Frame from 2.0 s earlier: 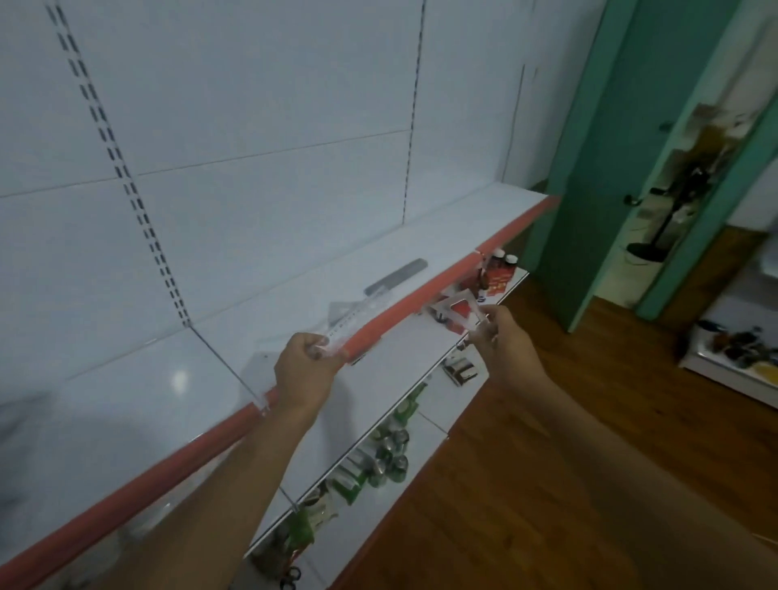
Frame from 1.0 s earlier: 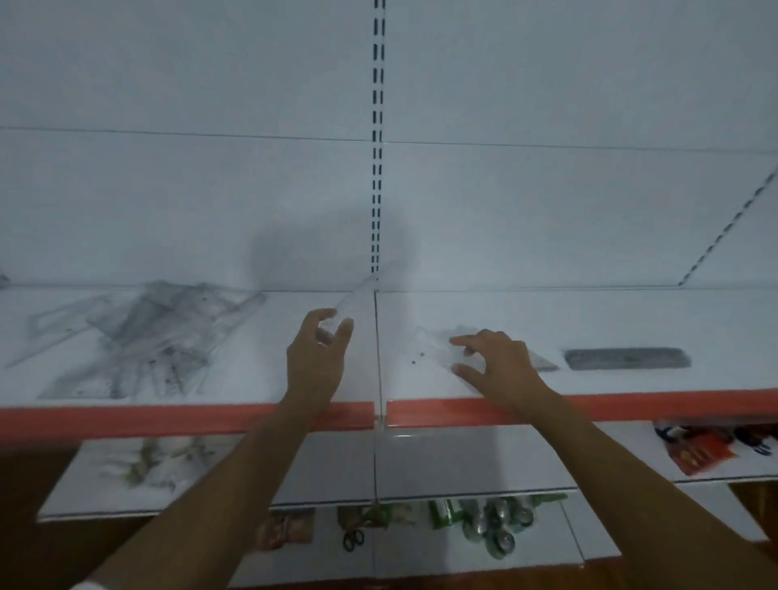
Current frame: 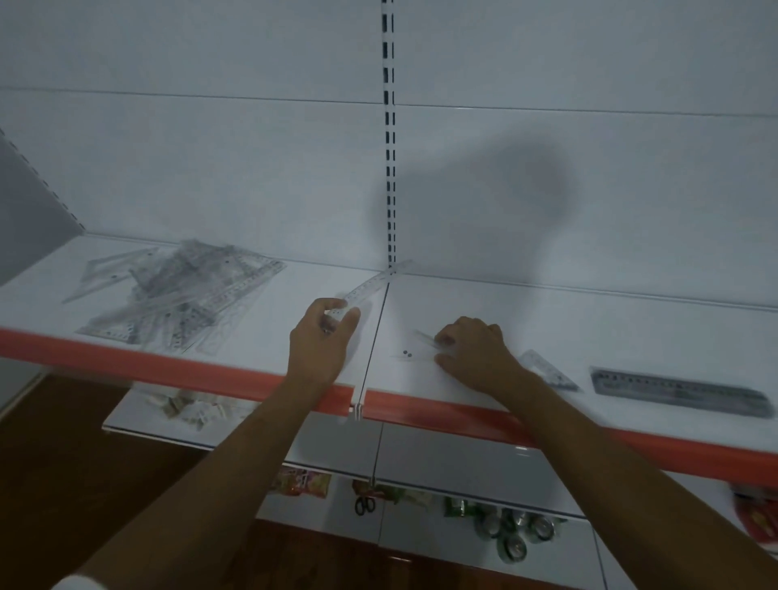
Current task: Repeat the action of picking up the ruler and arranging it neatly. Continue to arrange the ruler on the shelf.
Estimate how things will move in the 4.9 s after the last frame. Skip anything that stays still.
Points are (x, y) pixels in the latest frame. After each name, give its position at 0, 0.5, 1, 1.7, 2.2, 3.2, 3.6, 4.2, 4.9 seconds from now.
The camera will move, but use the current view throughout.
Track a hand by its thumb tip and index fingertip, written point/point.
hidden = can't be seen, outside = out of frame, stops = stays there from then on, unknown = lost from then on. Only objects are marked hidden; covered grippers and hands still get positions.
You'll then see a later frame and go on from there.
clear straight ruler: (368, 288) (382, 291) (380, 302) (475, 303) (737, 439) outside outside (690, 392) (690, 391)
left hand: (353, 307)/(346, 305) (359, 313)/(352, 310) (354, 324)/(348, 321) (438, 328)/(438, 312) (667, 426)/(678, 399) outside (698, 407)/(700, 379) (624, 378)/(617, 364) (612, 383)/(614, 364)
right hand: (436, 349)/(437, 335) (417, 367)/(400, 332) (418, 363)/(405, 342) (507, 333)/(518, 279) outside outside outside (739, 416)/(732, 391) (735, 408)/(706, 370)

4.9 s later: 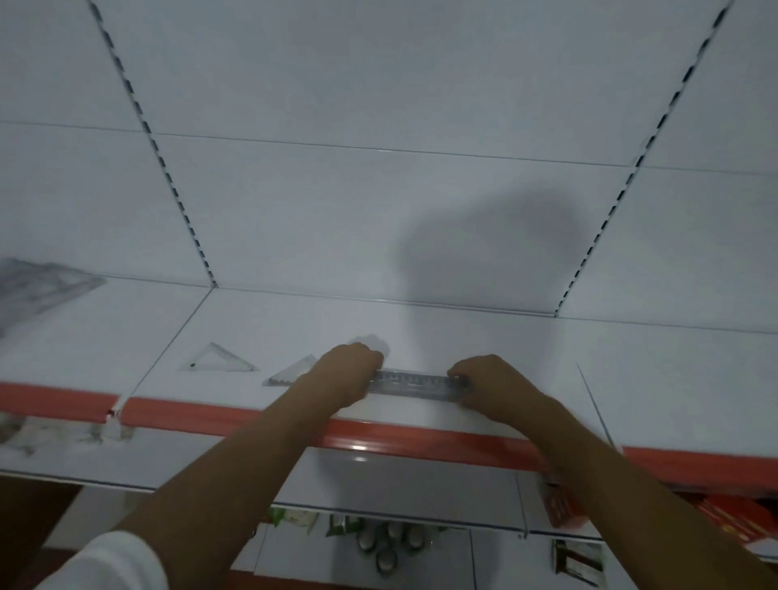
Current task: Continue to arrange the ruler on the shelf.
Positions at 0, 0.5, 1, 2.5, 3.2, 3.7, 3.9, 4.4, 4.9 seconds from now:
clear straight ruler: (417, 384) (364, 389) stops
left hand: (361, 381)/(372, 364) (184, 373)/(162, 342) outside outside outside outside outside outside outside
right hand: (459, 398)/(449, 367) (225, 319)/(238, 301) outside outside outside outside/(40, 315) (10, 326)/(48, 319) outside outside

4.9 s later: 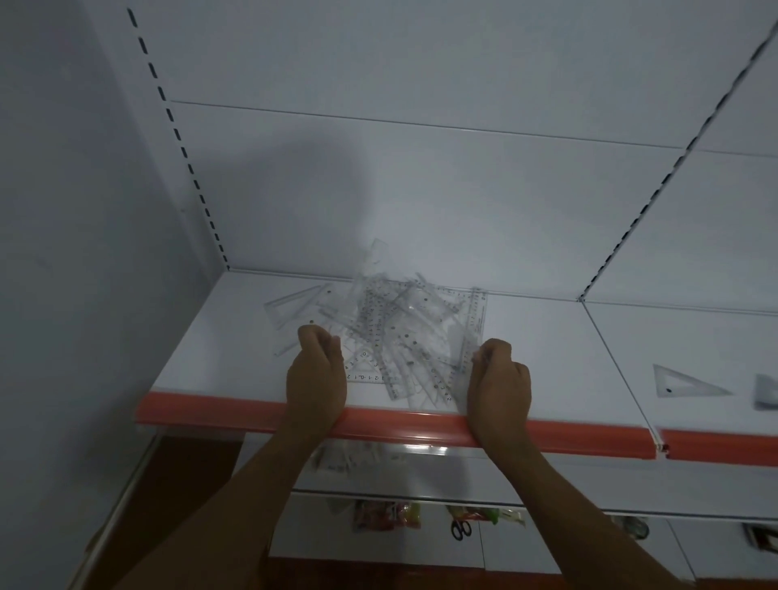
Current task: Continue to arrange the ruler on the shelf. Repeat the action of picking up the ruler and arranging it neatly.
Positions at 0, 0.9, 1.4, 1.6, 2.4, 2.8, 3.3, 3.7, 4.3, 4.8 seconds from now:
clear stencil ruler: (355, 292) (418, 267) outside outside outside outside outside outside outside outside
translucent straight ruler: (455, 328) (535, 278) outside outside outside outside outside outside outside hidden
left hand: (334, 336)/(328, 341) (393, 325)/(380, 316) outside outside outside outside outside outside outside outside
right hand: (481, 353)/(477, 358) (533, 329)/(541, 316) outside outside outside outside outside outside outside outside

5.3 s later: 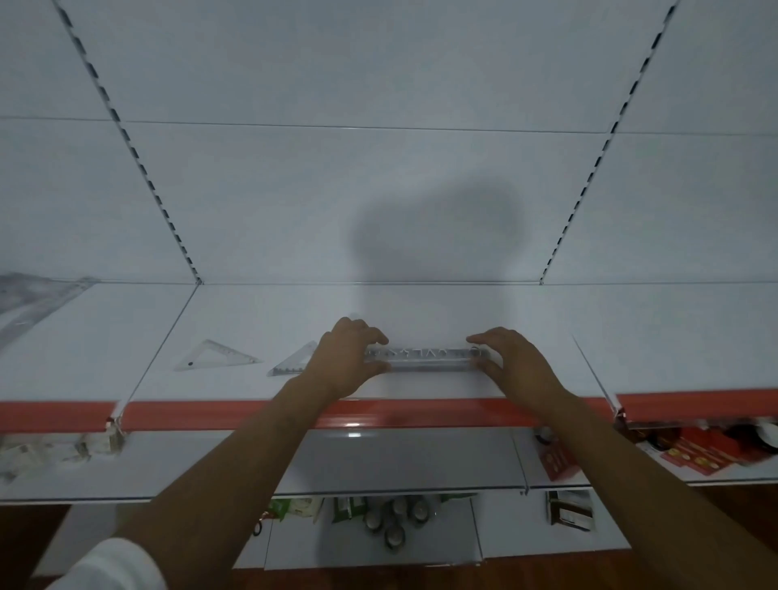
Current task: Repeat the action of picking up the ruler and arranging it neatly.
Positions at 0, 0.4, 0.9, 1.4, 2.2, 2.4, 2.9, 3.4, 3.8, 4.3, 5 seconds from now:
left hand: (393, 361)/(386, 338) (386, 366)/(382, 340) (379, 368)/(380, 346) (373, 370)/(379, 334) outside outside outside outside outside outside outside
right hand: (473, 356)/(468, 340) (472, 357)/(469, 341) (481, 358)/(469, 338) (473, 370)/(465, 331) outside outside outside outside outside outside outside

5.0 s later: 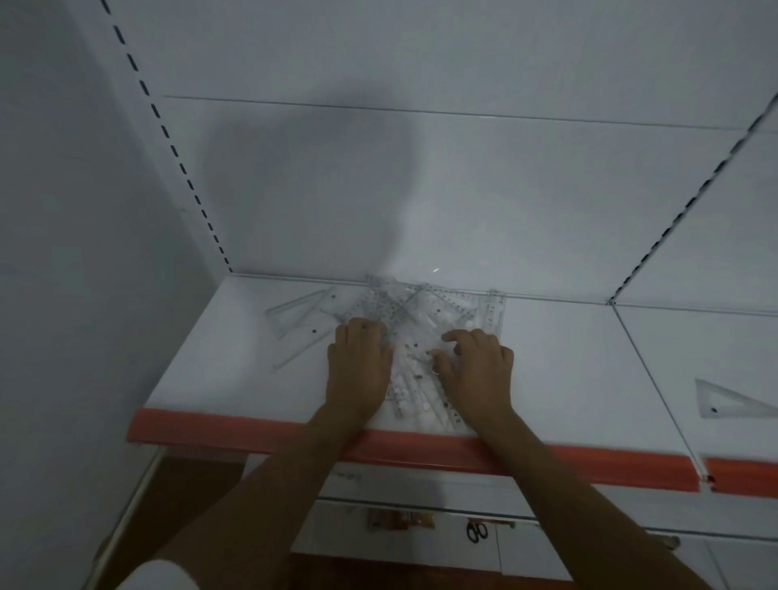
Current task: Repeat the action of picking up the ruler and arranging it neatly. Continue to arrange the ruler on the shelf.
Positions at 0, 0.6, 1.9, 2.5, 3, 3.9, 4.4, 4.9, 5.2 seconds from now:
clear triangular set square: hidden (439, 333) (455, 320) (469, 300) (529, 293) outside outside outside (772, 409)
clear triangular set square: hidden hidden (388, 325) (403, 302) (420, 295) outside outside outside (723, 362)
left hand: (387, 346)/(379, 331) (360, 372)/(381, 334) (361, 369)/(370, 328) (380, 348)/(382, 351) (397, 318)/(395, 312) outside outside outside/(763, 356) (718, 384)/(695, 359)
right hand: (437, 349)/(447, 337) (462, 354)/(460, 326) (484, 334)/(472, 328) (493, 313)/(477, 322) (539, 308)/(523, 311) outside outside outside outside

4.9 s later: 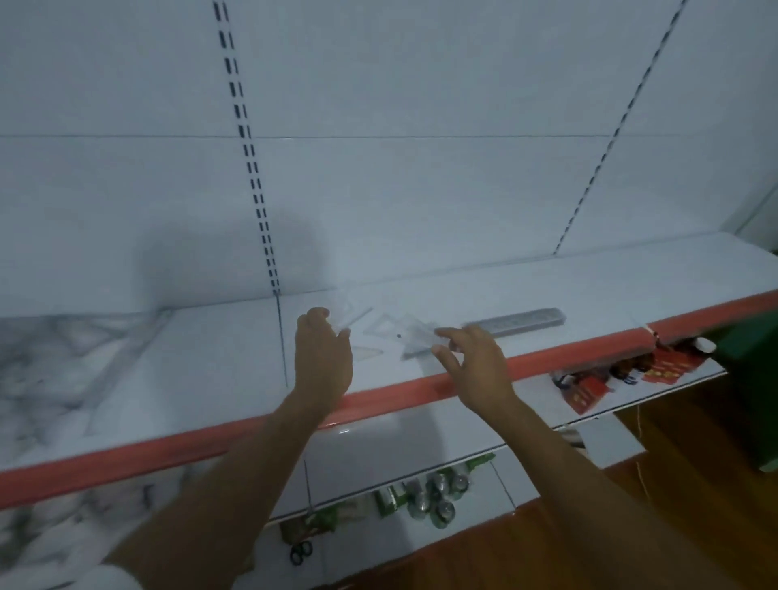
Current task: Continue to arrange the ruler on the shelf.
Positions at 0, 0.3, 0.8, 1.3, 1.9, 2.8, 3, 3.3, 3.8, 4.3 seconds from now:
clear triangular set square: (416, 335) (355, 350) (344, 352) (351, 350) hidden hidden hidden hidden hidden hidden
clear triangular set square: (346, 313) (301, 322) (309, 327) (327, 335) (328, 311) (341, 351) (341, 352) (339, 351) (338, 351) hidden
left hand: (343, 327)/(327, 310) (294, 342)/(280, 325) (297, 356)/(277, 340) (322, 349)/(307, 333) (356, 345)/(347, 338) (332, 371)/(309, 356) (328, 367)/(310, 358) (322, 363)/(311, 360) (320, 365)/(305, 358) outside
right hand: (434, 343)/(438, 332) (376, 351)/(378, 340) (360, 359)/(364, 353) (369, 340)/(368, 341) (340, 330)/(341, 302) (350, 355)/(347, 333) (349, 357)/(348, 331) (351, 358)/(349, 341) (359, 361)/(352, 343) (1, 423)/(11, 399)

